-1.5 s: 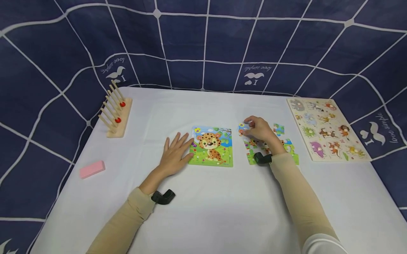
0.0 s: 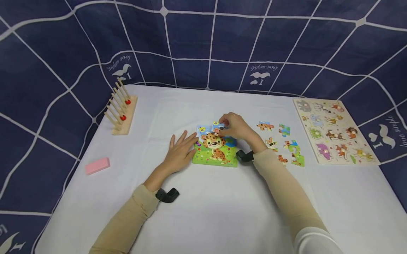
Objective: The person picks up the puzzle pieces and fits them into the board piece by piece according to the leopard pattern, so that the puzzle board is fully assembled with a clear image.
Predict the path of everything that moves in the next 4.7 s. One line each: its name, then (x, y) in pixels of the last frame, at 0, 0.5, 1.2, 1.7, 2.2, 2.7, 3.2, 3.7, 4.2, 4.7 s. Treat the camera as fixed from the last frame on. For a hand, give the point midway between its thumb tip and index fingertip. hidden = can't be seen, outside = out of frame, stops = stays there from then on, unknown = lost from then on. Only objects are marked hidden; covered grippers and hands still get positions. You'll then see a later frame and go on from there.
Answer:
jigsaw corner piece with yellow sun and sky: (218, 128) (205, 132) stops
right hand: (218, 128) (204, 133) (204, 133) (241, 123) (269, 120) (268, 121) (267, 124) (267, 126) stops

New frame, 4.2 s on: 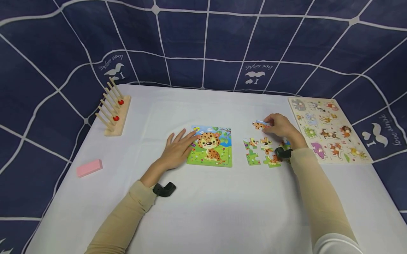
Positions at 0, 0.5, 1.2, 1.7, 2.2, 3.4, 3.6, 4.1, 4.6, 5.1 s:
jigsaw piece with leopard forehead and sky: (260, 126) (261, 124) (245, 123) (210, 132) stops
right hand: (263, 126) (265, 125) (249, 120) (214, 128) (211, 130) (253, 120) (274, 117) (285, 120) (282, 125) (281, 129)

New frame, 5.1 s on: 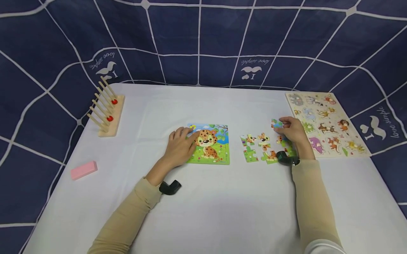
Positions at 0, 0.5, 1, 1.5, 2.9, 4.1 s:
jigsaw corner piece with leafy branch and sky: (277, 125) (276, 124) (276, 124) (272, 119) (220, 130) (219, 131)
right hand: (278, 125) (278, 124) (279, 123) (276, 117) (218, 130) (217, 131)

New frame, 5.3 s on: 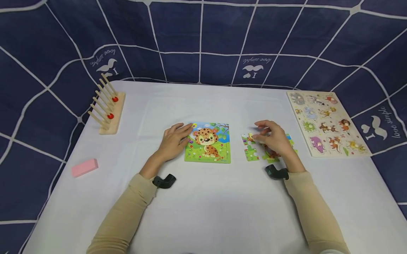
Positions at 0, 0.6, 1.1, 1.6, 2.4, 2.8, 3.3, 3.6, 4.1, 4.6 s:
jigsaw piece with butterfly and leopard cheek: (249, 139) (249, 139) (249, 138) (250, 137) (220, 130) (197, 136) (196, 139) stops
right hand: (254, 130) (252, 134) (250, 137) (251, 137) (224, 128) (201, 134) (197, 136) (197, 137) (198, 138) (201, 134)

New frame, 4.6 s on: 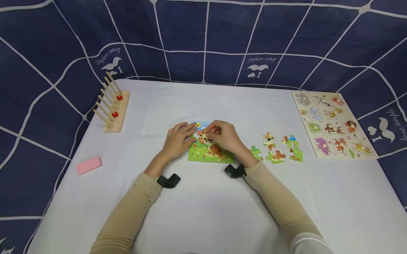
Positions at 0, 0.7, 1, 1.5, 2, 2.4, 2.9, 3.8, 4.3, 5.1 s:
jigsaw piece with leopard nose and face: (269, 139) (269, 139) (269, 139) (269, 139) (270, 140) (269, 139) (269, 139) (260, 132) (216, 136) (212, 139)
right hand: (205, 133) (264, 130) (278, 131) (276, 135) (273, 138) (272, 140) (271, 142) (263, 130) (219, 134) (211, 139)

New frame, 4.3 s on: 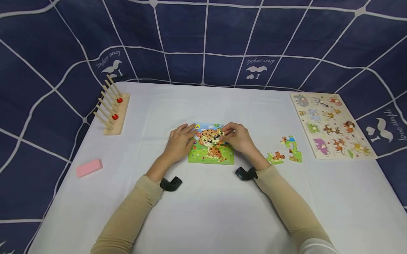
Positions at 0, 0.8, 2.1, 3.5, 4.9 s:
left hand: (194, 135) (203, 143) (204, 143) unknown
right hand: (219, 135) (211, 140) (210, 141) (284, 132) (289, 139)

